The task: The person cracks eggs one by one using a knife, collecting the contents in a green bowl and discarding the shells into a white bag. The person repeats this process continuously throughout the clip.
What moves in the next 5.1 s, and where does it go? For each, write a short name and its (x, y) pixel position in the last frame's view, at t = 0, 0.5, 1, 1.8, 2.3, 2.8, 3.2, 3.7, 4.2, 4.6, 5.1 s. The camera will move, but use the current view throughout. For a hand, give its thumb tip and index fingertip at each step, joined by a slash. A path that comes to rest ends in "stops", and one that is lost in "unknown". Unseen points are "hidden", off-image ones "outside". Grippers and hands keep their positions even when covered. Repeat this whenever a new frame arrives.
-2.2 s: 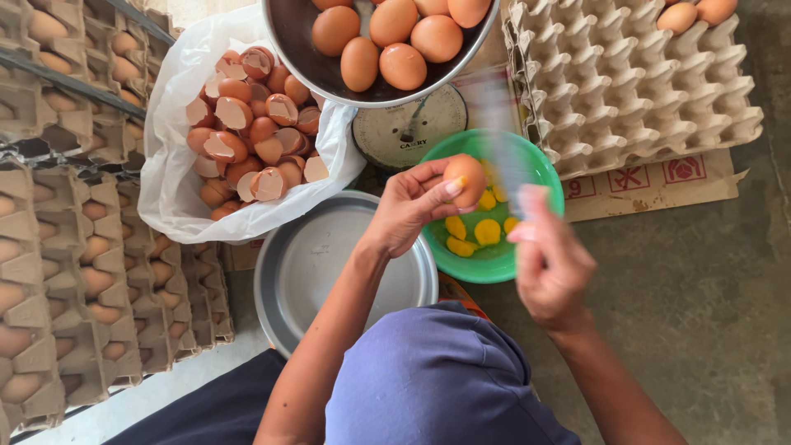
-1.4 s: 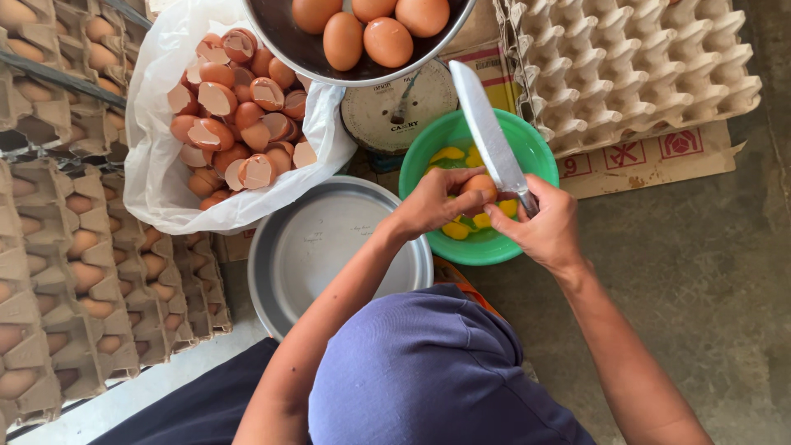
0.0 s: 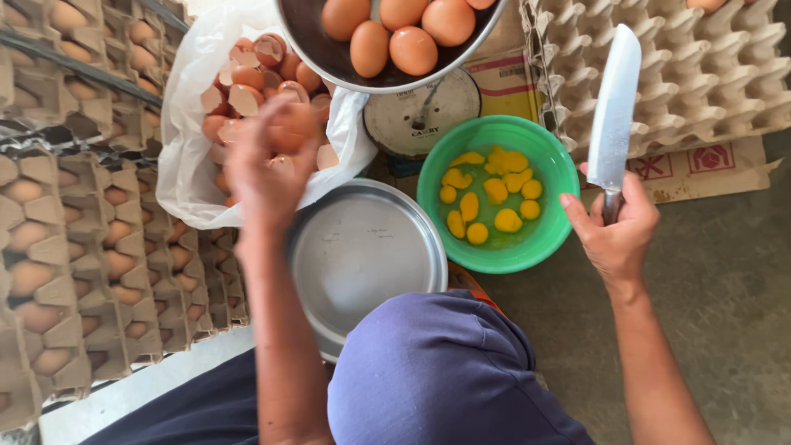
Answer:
kitchen knife: (613, 121) (605, 111) (532, 114) (530, 124) (524, 140) (544, 140) (576, 143) (579, 117) (549, 131) (494, 135) (521, 134)
brown egg: (368, 48) (368, 41) (419, 101) (502, 178) (500, 190) (506, 186) (424, 157) hidden hidden hidden hidden
brown egg: hidden hidden (332, 22) (332, 22) (332, 22) (332, 22) (332, 22) (329, 30) (378, 61) (484, 176) (490, 177)
left hand: (317, 140)/(295, 108) (380, 63)/(346, 12) (416, 125)/(408, 91) (491, 187)/(499, 171) (504, 191)/(500, 180) (508, 205)/(509, 164) (434, 175)/(418, 139) (333, 58)/(324, 11) (388, 104)/(366, 48) (482, 180)/(487, 161) (485, 183)/(492, 165)
right hand: (562, 199)/(585, 171) (553, 193)/(576, 164) (543, 194)/(541, 163) (509, 191)/(522, 179) (507, 202)/(520, 197) (519, 203)/(532, 180) (540, 207)/(559, 181) (538, 191)/(554, 168) (544, 199)/(539, 178) (526, 207)/(528, 169) (530, 197)/(546, 155)

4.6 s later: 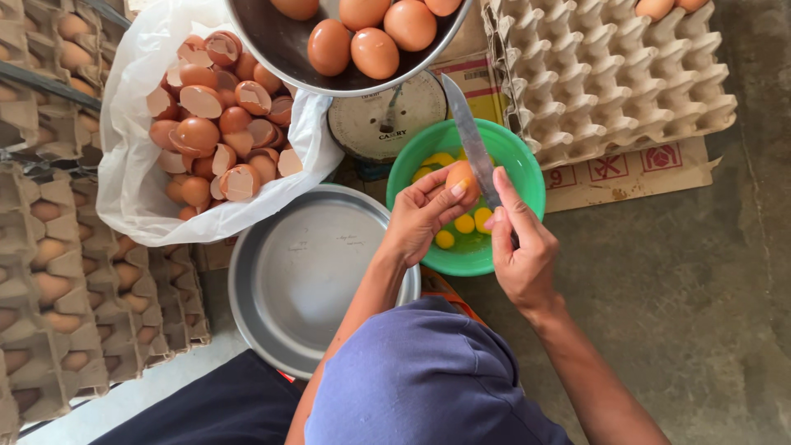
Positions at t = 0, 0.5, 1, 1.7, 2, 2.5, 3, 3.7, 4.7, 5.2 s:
kitchen knife: (471, 141) (497, 139) (487, 145) (502, 146) (504, 147) (553, 140) (528, 131) (508, 141) (493, 144) (496, 143)
brown egg: (462, 183) (468, 183) (471, 201) (476, 197) (478, 194) (212, 155) hidden hidden hidden hidden
brown egg: (329, 47) (329, 47) (329, 47) (329, 47) (329, 47) (329, 47) (340, 43) (457, 177) (472, 193) (472, 193)
left hand: (459, 186)/(463, 165) (461, 188)/(468, 169) (474, 191)/(482, 191) (478, 207)/(478, 179) (485, 208)/(481, 176) (267, 148)/(225, 109) (355, 67)/(337, 17) (460, 194)/(458, 158) (478, 198)/(482, 173) (478, 200)/(481, 171)
right hand: (504, 213)/(505, 175) (508, 202)/(522, 160) (480, 212)/(491, 197) (495, 209)/(501, 189) (494, 209)/(506, 188) (520, 204)/(538, 179) (501, 199)/(516, 176) (517, 211)/(525, 176) (478, 209)/(488, 197) (477, 208)/(488, 199)

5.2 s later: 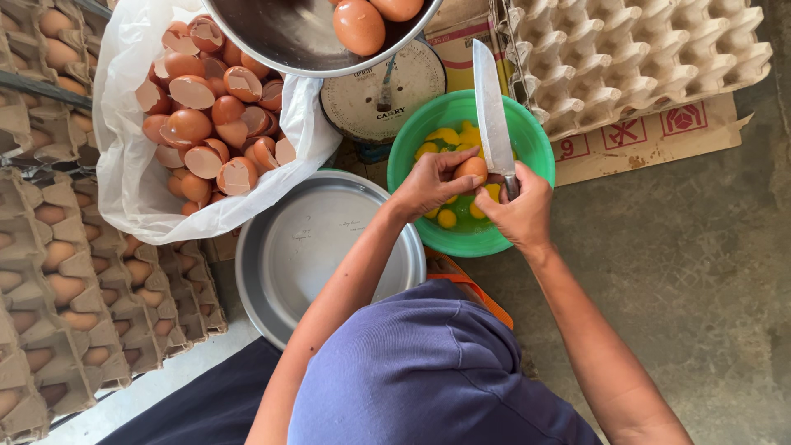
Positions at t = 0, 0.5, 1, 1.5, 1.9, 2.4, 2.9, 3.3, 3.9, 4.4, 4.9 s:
kitchen knife: (494, 119) (498, 114) (500, 113) (540, 111) (560, 98) (565, 94) (492, 117) (450, 142) (496, 110) (488, 117) (493, 116)
brown egg: (471, 173) (471, 170) (475, 160) (460, 158) hidden hidden hidden hidden hidden hidden hidden
brown egg: (358, 26) (358, 26) (358, 26) (358, 26) (358, 26) (362, 21) (430, 141) (443, 168) (459, 168) (470, 177) (474, 172)
left hand: (478, 180)/(480, 149) (475, 180)/(480, 148) (482, 177)/(488, 143) (461, 179)/(469, 149) (229, 119)/(178, 75) (394, 25)/outside (440, 172)/(421, 105) (450, 196)/(441, 140) (459, 196)/(454, 143) (474, 175)/(478, 152) (477, 180)/(486, 148)
right hand: (477, 188)/(489, 178) (482, 185)/(489, 172) (496, 179)/(501, 159) (515, 180)/(524, 154) (528, 172)/(538, 145) (523, 175)/(536, 150) (512, 186)/(521, 144) (492, 202)/(486, 162) (499, 183)/(517, 138) (478, 192)/(488, 174) (489, 187)/(494, 170)

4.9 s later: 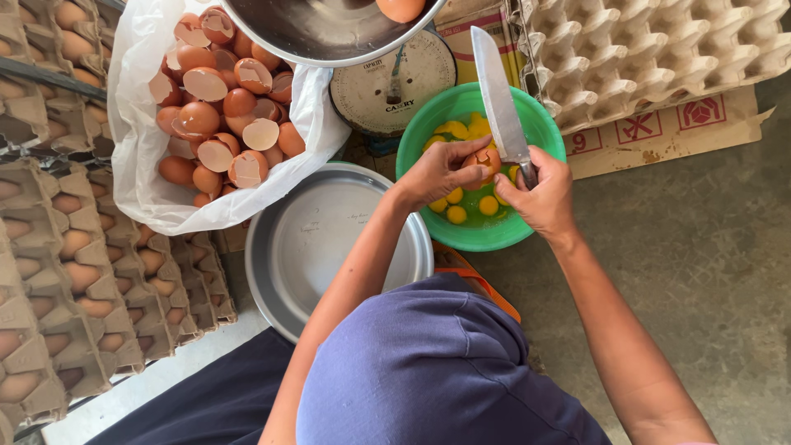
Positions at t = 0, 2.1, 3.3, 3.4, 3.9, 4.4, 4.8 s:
kitchen knife: (501, 106) (577, 73) (492, 111) (488, 116) (486, 120) (491, 117) (493, 117)
right hand: (495, 178)/(501, 161) (543, 158)/(539, 147) (484, 189)/(497, 176) (484, 192)/(497, 183) (484, 191)/(498, 184) (486, 188)/(497, 180) (487, 186)/(497, 176)

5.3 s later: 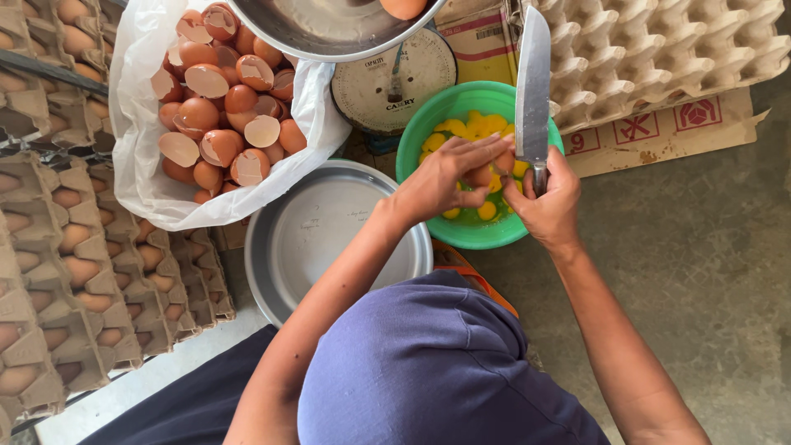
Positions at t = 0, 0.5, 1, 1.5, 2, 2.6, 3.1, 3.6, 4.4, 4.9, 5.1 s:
kitchen knife: (533, 99) (526, 109) (559, 92) (572, 84) (555, 84) (502, 139) (510, 102) (502, 111) (520, 113) (607, 45) (610, 24)
brown egg: (489, 166) (492, 174) (336, 106) hidden hidden hidden hidden hidden hidden hidden hidden
brown egg: hidden hidden outside outside outside (473, 154) (483, 162) (480, 170) (485, 173) (288, 119) (190, 147)
left hand: (477, 196)/(506, 137) (467, 208)/(515, 180) (358, 136)/(338, 102) outside outside (470, 170)/(470, 136) (477, 168)/(487, 151) (480, 173)/(481, 149) (482, 198)/(498, 149) (288, 125)/(274, 78) (218, 141)/(166, 92)
right hand: (503, 177)/(516, 154) (503, 178)/(513, 167) (532, 163)/(534, 153) (536, 160)/(540, 146) (537, 156)/(527, 159) (523, 197)/(522, 161) (492, 174)/(507, 157) (494, 180)/(503, 169) (499, 182)/(509, 163) (606, 103)/(603, 97) (615, 100)/(642, 38)

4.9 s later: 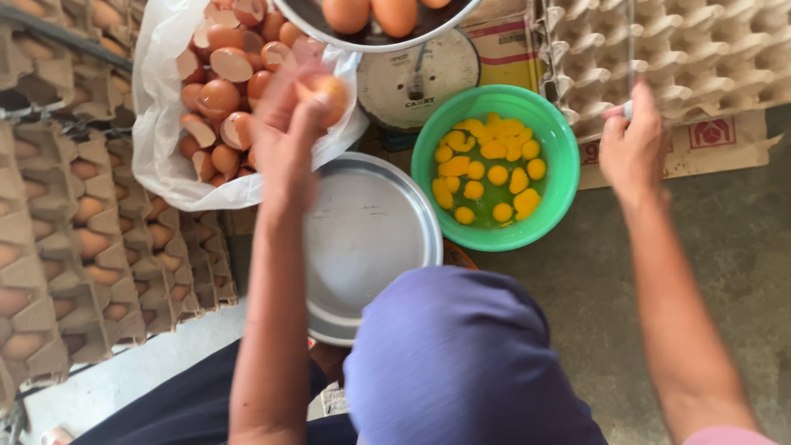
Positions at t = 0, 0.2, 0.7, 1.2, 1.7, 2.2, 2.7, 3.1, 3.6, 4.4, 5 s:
kitchen knife: (632, 56) (634, 37) (547, 107) (547, 107) (547, 107) (547, 107) (547, 107) (600, 50) (602, 43) (485, 116) (499, 99)
brown egg: (321, 99) (221, 118) hidden hidden hidden hidden hidden hidden hidden hidden hidden
brown egg: (345, 11) (345, 11) (345, 11) (345, 11) (345, 11) (345, 11) (345, 11) (359, 40) outside (464, 150) (476, 158)
left hand: (322, 103)/(312, 57) (250, 115)/(206, 60) unknown
right hand: (624, 113)/(622, 107) (631, 112)/(662, 53) (557, 107)/(576, 59) (463, 248)/(461, 229) (472, 242)/(474, 230) (488, 244)/(493, 238) (487, 82)/(482, 66) (599, 114)/(612, 75) (607, 92)/(629, 52) (518, 184)/(523, 142) (483, 168)/(498, 153)

